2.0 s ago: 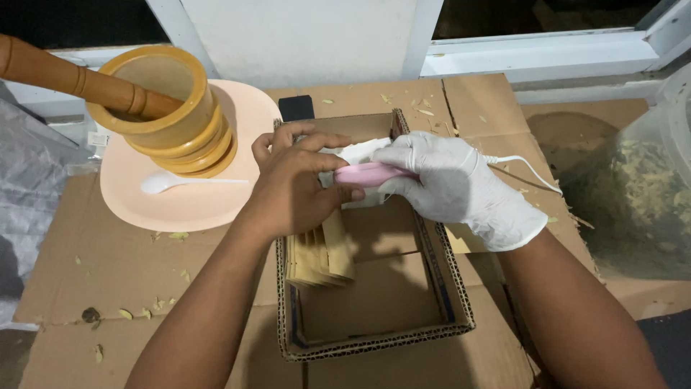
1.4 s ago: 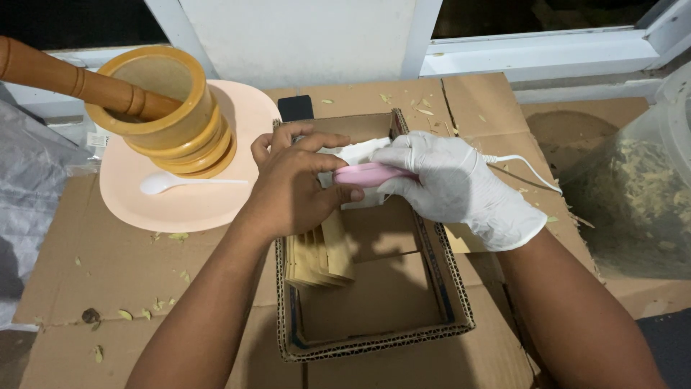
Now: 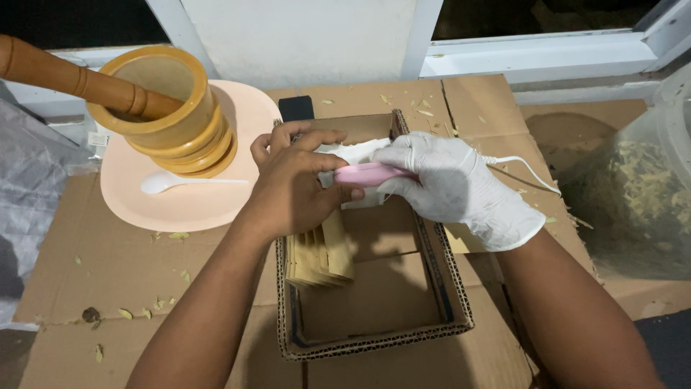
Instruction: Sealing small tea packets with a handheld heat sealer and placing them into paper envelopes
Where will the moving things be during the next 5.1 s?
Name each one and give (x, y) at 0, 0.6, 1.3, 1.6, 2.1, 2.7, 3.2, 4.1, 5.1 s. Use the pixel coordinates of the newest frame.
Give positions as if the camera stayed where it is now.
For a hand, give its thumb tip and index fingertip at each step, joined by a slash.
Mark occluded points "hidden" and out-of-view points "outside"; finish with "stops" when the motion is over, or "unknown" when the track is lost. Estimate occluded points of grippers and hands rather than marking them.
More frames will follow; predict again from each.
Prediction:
left hand: (361, 192)/(349, 180) (362, 193)/(349, 180) (361, 191)/(350, 178) (362, 191)/(350, 178) (362, 192)/(350, 178) (362, 191)/(351, 179) (360, 193)/(351, 179) (343, 197)/(346, 146) (335, 185)/(334, 139)
right hand: (377, 185)/(369, 162) (377, 185)/(371, 165) (379, 183)/(373, 165) (375, 184)/(371, 163) (378, 185)/(373, 165) (378, 184)/(372, 163) (378, 185)/(372, 165) (373, 187)/(369, 163) (381, 181)/(369, 144)

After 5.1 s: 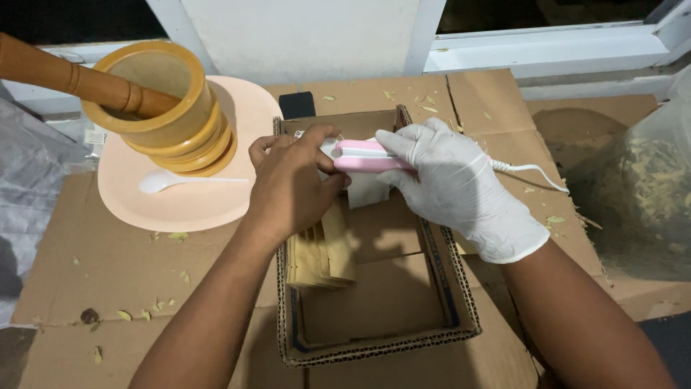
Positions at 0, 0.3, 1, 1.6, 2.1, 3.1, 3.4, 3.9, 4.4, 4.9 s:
pink handheld heat sealer: (404, 159) (402, 160) (412, 154) (521, 162) (577, 176) (551, 192) stops
white tea packet: (356, 173) (357, 174) (354, 173) (374, 155) stops
brown paper envelope: (469, 229) (469, 229) (469, 229) (469, 229) (469, 229) (469, 229) (469, 229) (475, 185) (494, 113) (430, 161)
left hand: (339, 184)/(337, 136) (337, 181)/(336, 138) (349, 181)/(341, 136) (435, 160)/(446, 105) (508, 164)/(516, 165) (457, 203)/(454, 169) (451, 164)/(452, 165) (459, 140)/(457, 151) (461, 117)/(466, 79) (397, 181)/(385, 145)
right hand: (386, 179)/(373, 142) (386, 179)/(373, 145) (392, 175)/(384, 128) (478, 190)/(517, 176) (530, 192)/(555, 163) (479, 193)/(474, 190) (475, 196)/(475, 187) (475, 190)/(496, 188) (503, 164)/(541, 128) (485, 163)/(497, 120)

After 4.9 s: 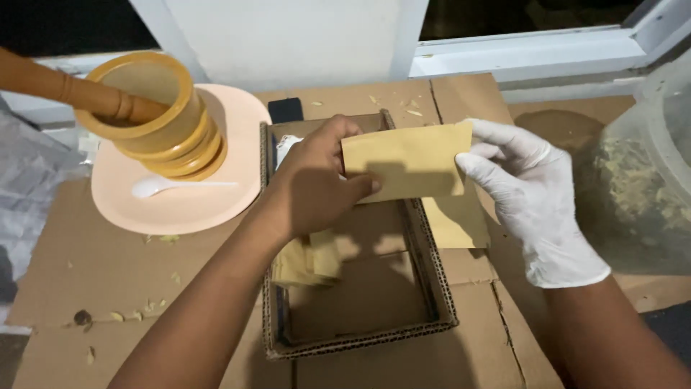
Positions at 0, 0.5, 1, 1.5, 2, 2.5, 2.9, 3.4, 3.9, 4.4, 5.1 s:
brown paper envelope: (408, 162) (365, 190) (356, 189) (348, 164) (349, 175) (355, 180) (349, 172) (360, 185) (354, 195) stops
left hand: (378, 182)/(368, 148) (362, 199)/(354, 151) (349, 189)/(339, 157) (330, 173)/(320, 138) (345, 184)/(338, 145) (350, 181)/(345, 153) (336, 179)/(334, 172) (351, 191)/(351, 161) (351, 199)/(340, 174) (353, 203)/(330, 179) (340, 188)/(338, 168)
right hand: (461, 163)/(471, 122) (363, 155)/(340, 136) (364, 185)/(357, 130) (388, 170)/(388, 136) (376, 148)/(371, 146) (352, 152)/(343, 156) (379, 167)/(365, 130) (364, 174)/(348, 136) (362, 187)/(340, 133) (374, 191)/(345, 146) (362, 187)/(355, 141)

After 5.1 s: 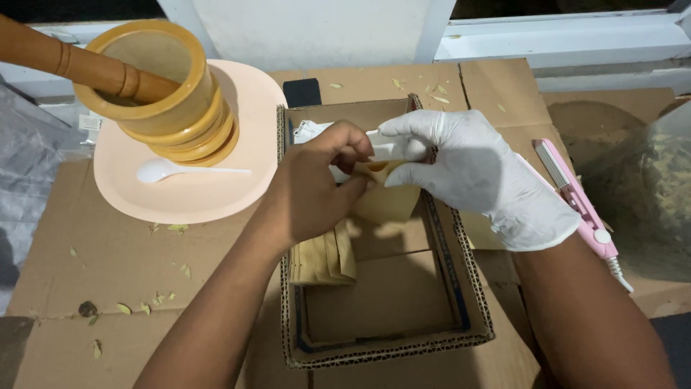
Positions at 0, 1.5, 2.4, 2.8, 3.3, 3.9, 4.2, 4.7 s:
brown paper envelope: (387, 192) (382, 189) (388, 169) (391, 172) (382, 176) (382, 181) stops
left hand: (366, 182)/(365, 161) (367, 197)/(381, 159) (353, 205)/(359, 144) (353, 204)/(361, 131) (365, 201)/(367, 144) (376, 204)/(380, 143) (367, 189)/(363, 168) (367, 185)/(380, 164)
right hand: (388, 182)/(383, 131) (389, 172)/(395, 168) (398, 151)/(416, 167) (388, 152)/(412, 169) (385, 172)/(381, 167) (388, 176)/(383, 171) (378, 185)/(373, 186) (387, 154)/(368, 149)

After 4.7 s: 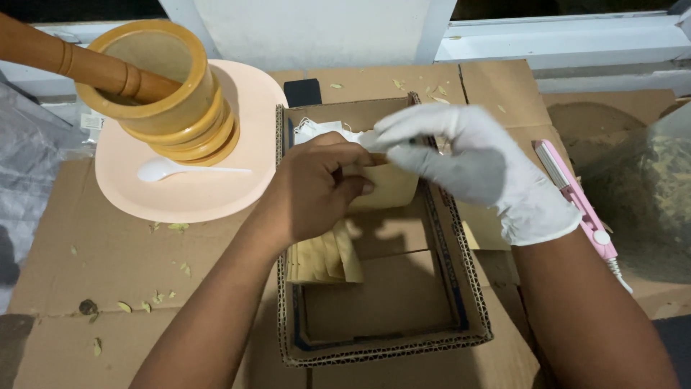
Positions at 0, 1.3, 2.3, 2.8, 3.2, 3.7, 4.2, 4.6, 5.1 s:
white tea packet: hidden (397, 137) (412, 102) (409, 100) (401, 107) (402, 111) (402, 124) (402, 128) (400, 118)
brown paper envelope: (383, 184) (387, 193) (386, 188) (387, 188) (386, 185) (381, 186) (384, 188) (385, 187) (380, 167)
left hand: (367, 184)/(380, 164) (343, 199)/(386, 176) (360, 186)/(387, 169) (356, 186)/(381, 176) (359, 181)/(382, 169) (366, 181)/(353, 143) (373, 174)/(340, 138) (375, 171)/(343, 137) (356, 162)/(332, 132)
right hand: (387, 154)/(368, 149) (412, 122)/(399, 121) (406, 128)/(419, 74) (402, 128)/(436, 25) (388, 135)/(420, 34) (385, 142)/(429, 27) (392, 150)/(419, 30) (388, 152)/(414, 33) (398, 133)/(420, 46)

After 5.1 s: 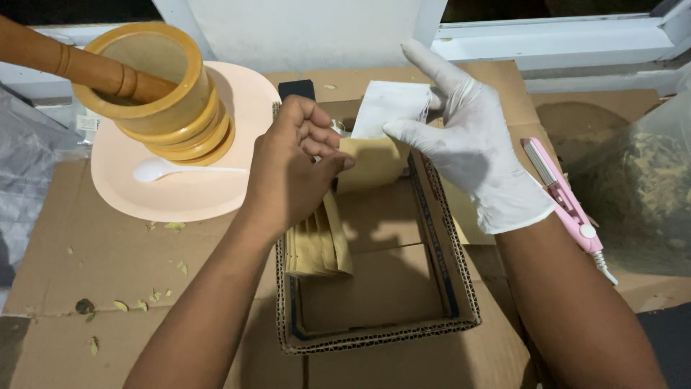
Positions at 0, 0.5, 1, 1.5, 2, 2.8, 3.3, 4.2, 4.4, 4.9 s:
white tea packet: (391, 116) (390, 117) (391, 121) (396, 115) (401, 103) (398, 114) (398, 115) (396, 138) (391, 147) (386, 145)
left hand: (349, 159)/(326, 130) (341, 156)/(323, 127) (347, 153)/(324, 132) (363, 166)/(337, 129) (356, 181)/(343, 149) (359, 165)/(331, 178) (347, 153)/(332, 167) (351, 154)/(347, 165) (353, 157)/(348, 171) (352, 155)/(343, 170)
right hand: (389, 130)/(409, 46) (389, 132)/(406, 52) (392, 125)/(405, 42) (394, 124)/(414, 34) (399, 115)/(422, 25) (396, 130)/(406, 53) (396, 131)/(404, 54) (390, 164)/(374, 71) (387, 177)/(371, 91) (384, 170)/(364, 84)

